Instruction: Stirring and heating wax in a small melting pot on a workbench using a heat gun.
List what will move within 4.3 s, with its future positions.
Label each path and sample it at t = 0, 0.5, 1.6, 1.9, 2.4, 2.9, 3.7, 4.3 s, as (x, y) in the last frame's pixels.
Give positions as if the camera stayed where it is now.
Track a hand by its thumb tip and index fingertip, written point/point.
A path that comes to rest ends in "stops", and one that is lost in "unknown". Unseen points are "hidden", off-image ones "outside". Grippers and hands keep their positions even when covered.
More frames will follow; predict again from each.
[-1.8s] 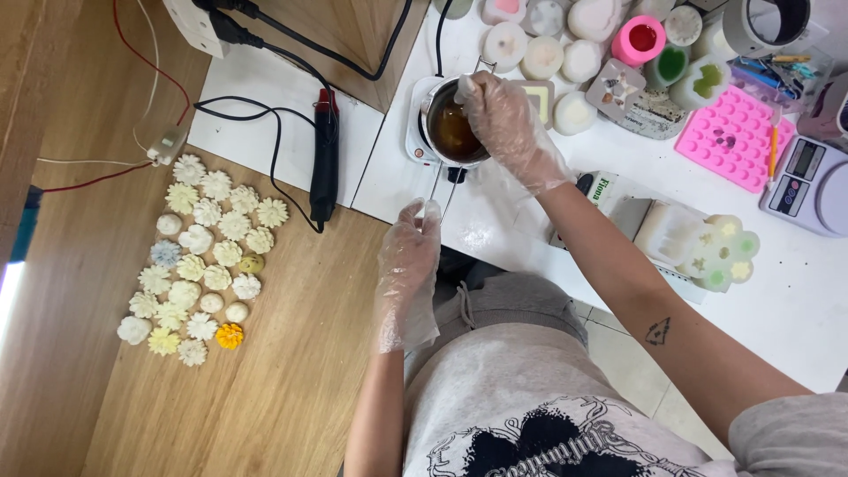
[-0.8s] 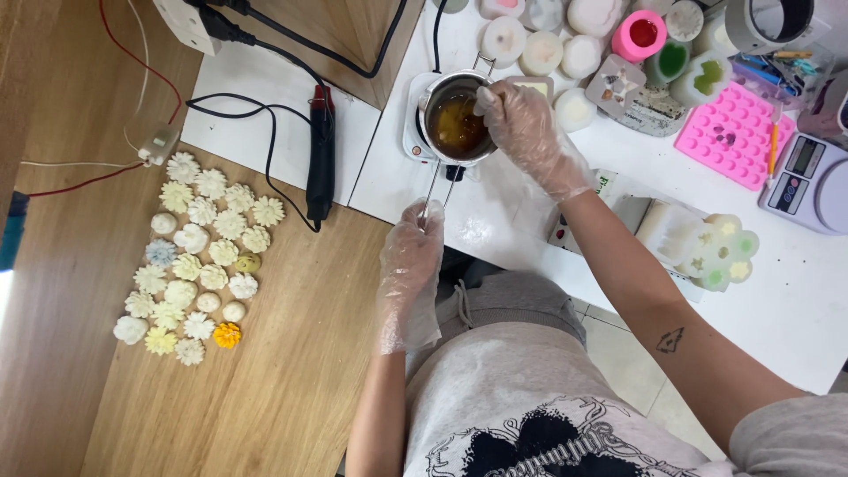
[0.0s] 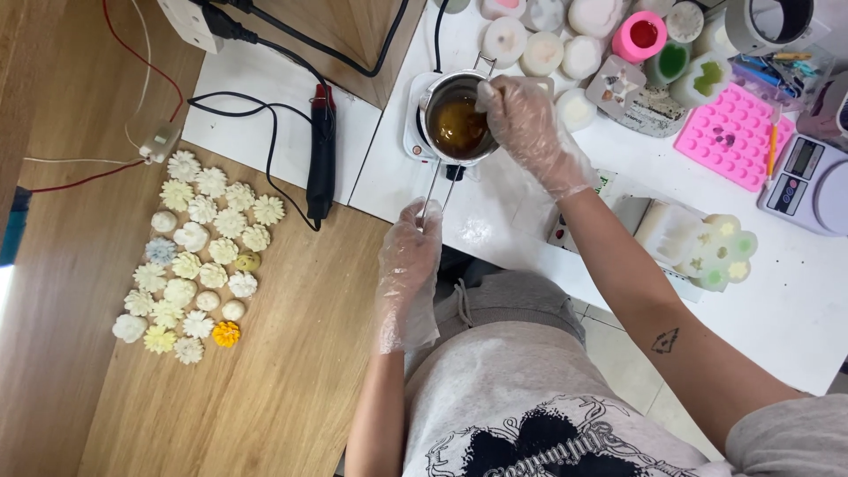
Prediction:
right hand: (482, 82)/(485, 101) (484, 90)/(486, 109) (477, 99)/(481, 112) (481, 92)/(480, 106) (496, 82)/(495, 98) (493, 85)/(497, 84) (482, 93)/(482, 109) (490, 90)/(494, 98)

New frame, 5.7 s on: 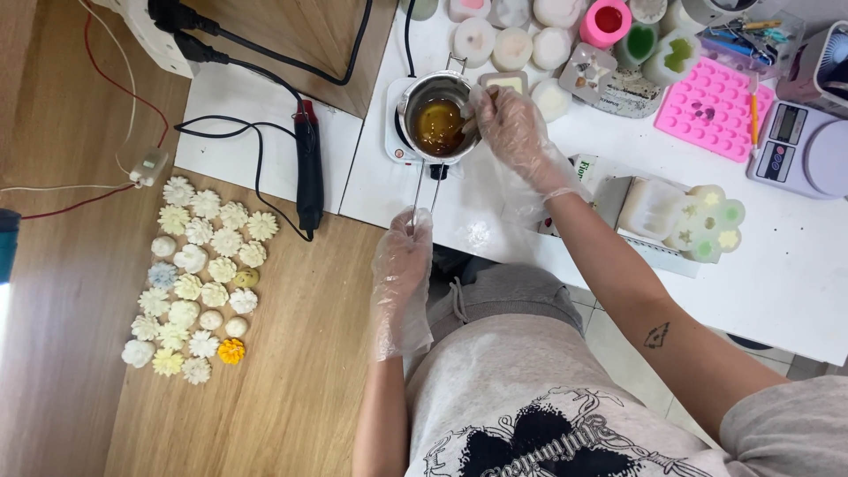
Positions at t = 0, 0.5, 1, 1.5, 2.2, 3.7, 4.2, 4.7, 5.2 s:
gold stirring spoon: (472, 119) (468, 104) (469, 96) (464, 113) (458, 122) (464, 102) (478, 100) (487, 113) (481, 124)
right hand: (479, 93)/(477, 110) (478, 74)/(472, 94) (481, 74)/(478, 86) (469, 86)/(464, 105) (457, 104)/(458, 108) (480, 75)/(482, 83) (488, 88)/(489, 86) (508, 91)/(503, 103) (497, 102)/(489, 117)

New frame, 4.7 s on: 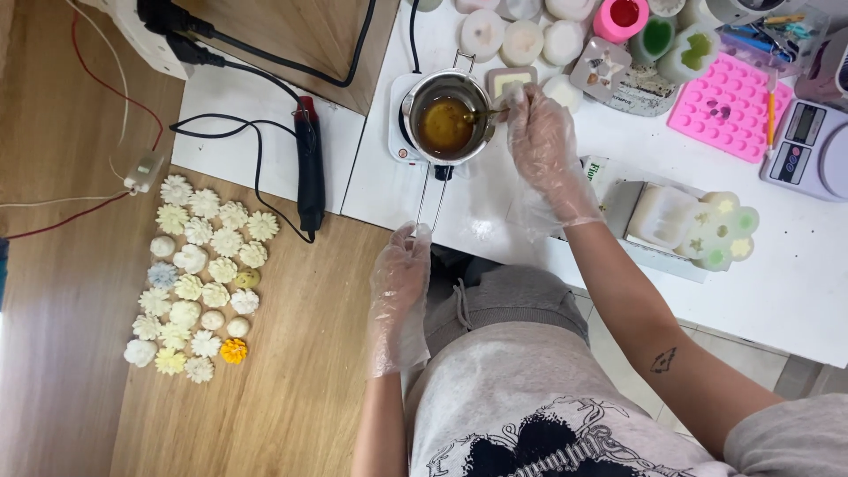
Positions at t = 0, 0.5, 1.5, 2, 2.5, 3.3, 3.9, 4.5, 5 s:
gold stirring spoon: (492, 113) (485, 126) (486, 121) (476, 133) (480, 135) (471, 138) (449, 167) (443, 181) (458, 167)
left hand: (423, 229)/(408, 226) (423, 229)/(409, 227) (423, 234)/(407, 230) (424, 232)/(409, 231) (425, 233)/(408, 232) (425, 234)/(408, 233) (423, 235)/(409, 231) (429, 232)/(428, 221) (430, 231)/(427, 217)
right hand: (515, 91)/(509, 102) (503, 104)/(494, 117) (505, 108)/(497, 115) (489, 118)/(480, 128) (495, 119)/(483, 125) (488, 124)/(476, 127) (459, 182)/(457, 171) (446, 208)/(446, 199) (467, 163)/(463, 180)

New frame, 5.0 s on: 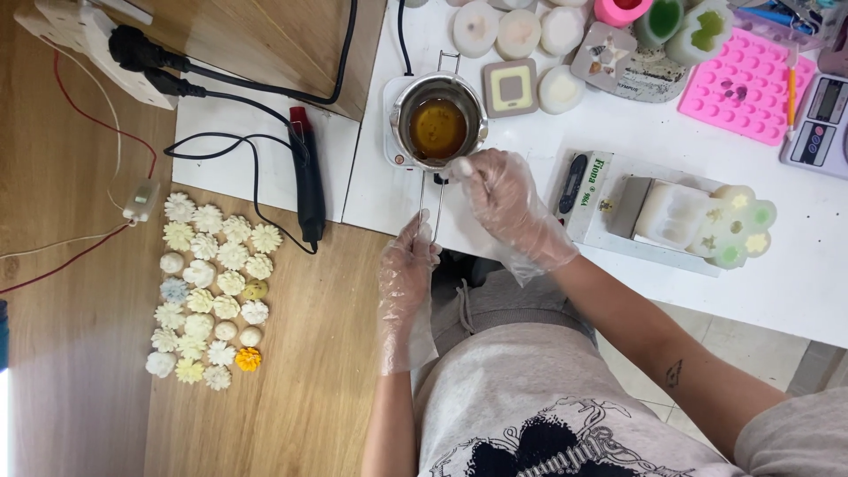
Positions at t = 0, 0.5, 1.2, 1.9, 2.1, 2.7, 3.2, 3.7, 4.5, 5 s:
gold stirring spoon: (448, 166) (455, 145) (456, 143) (464, 145) (460, 147) (463, 139) (461, 136) (458, 134) (456, 127) (434, 150)
right hand: (456, 162)/(455, 179) (490, 125)/(472, 139) (497, 118)/(479, 137) (491, 129)/(475, 140) (496, 126)/(482, 137) (509, 119)/(490, 135) (510, 116)/(491, 131) (503, 116)/(484, 129) (483, 111)/(468, 120) (452, 135)/(447, 156)

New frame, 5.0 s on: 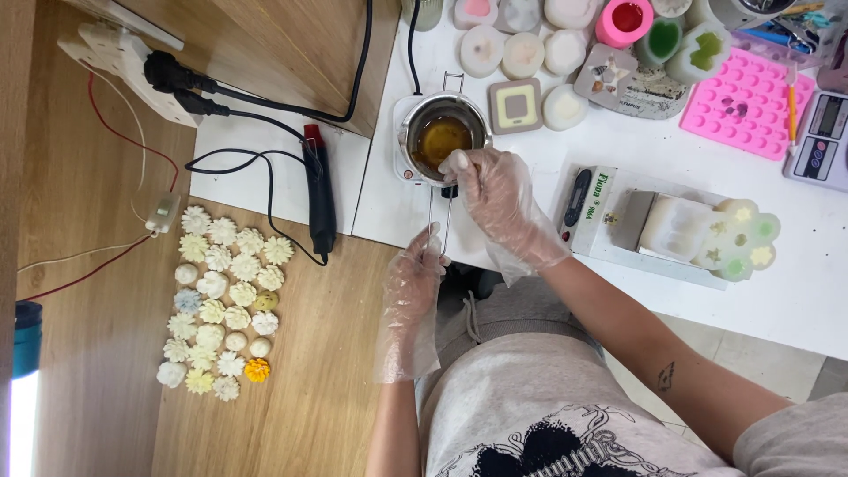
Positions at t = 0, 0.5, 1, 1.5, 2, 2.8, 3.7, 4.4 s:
gold stirring spoon: (437, 166) (451, 154) (455, 146) (541, 123) outside (796, 109) (638, 91) (441, 102)
left hand: (434, 244)/(433, 225) (434, 244)/(432, 225) (432, 242)/(431, 225) (428, 240)/(410, 220) (391, 219)/(361, 214) (399, 210)/(365, 210) (410, 199)/(417, 202) (407, 203)/(425, 203)
right hand: (454, 152)/(450, 171) (486, 137)/(471, 148) (498, 123)/(479, 144) (620, 115)/(583, 130) outside outside/(809, 113) (757, 77)/(691, 101) (461, 72)/(460, 93)

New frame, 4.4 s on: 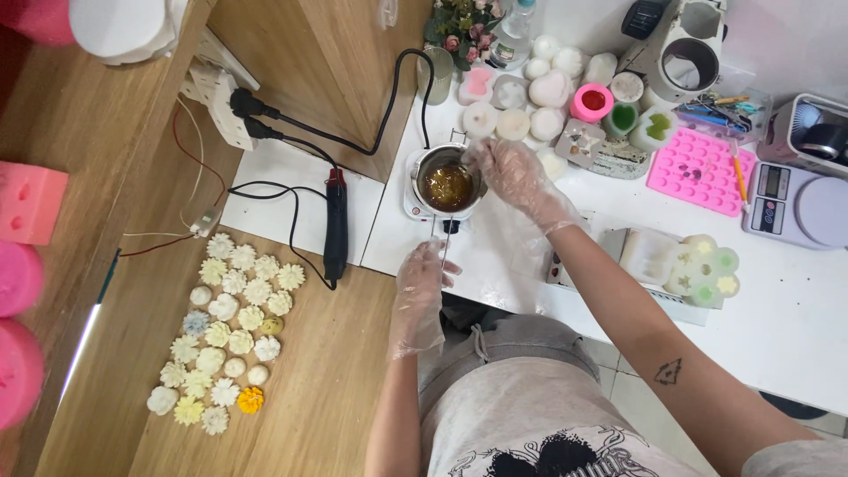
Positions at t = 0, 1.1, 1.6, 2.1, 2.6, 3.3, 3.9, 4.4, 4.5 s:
black heat gun with red nozzle: (337, 224) (352, 245) (360, 259) (370, 236) (621, 154) (577, 188) stops
left hand: (437, 243)/(449, 248) (364, 249)/(354, 266) (364, 274)/(378, 267) (352, 263)/(399, 243) (438, 328)/(448, 291) (450, 294)/(433, 294) (453, 270)/(432, 288) (460, 267)/(445, 292) (461, 266)/(446, 293)
right hand: (483, 143)/(480, 161) (522, 263)/(515, 252) (397, 298)/(380, 269) (396, 304)/(369, 306) (666, 160)/(716, 148) (619, 176)/(634, 177) (617, 176)/(620, 184) stops

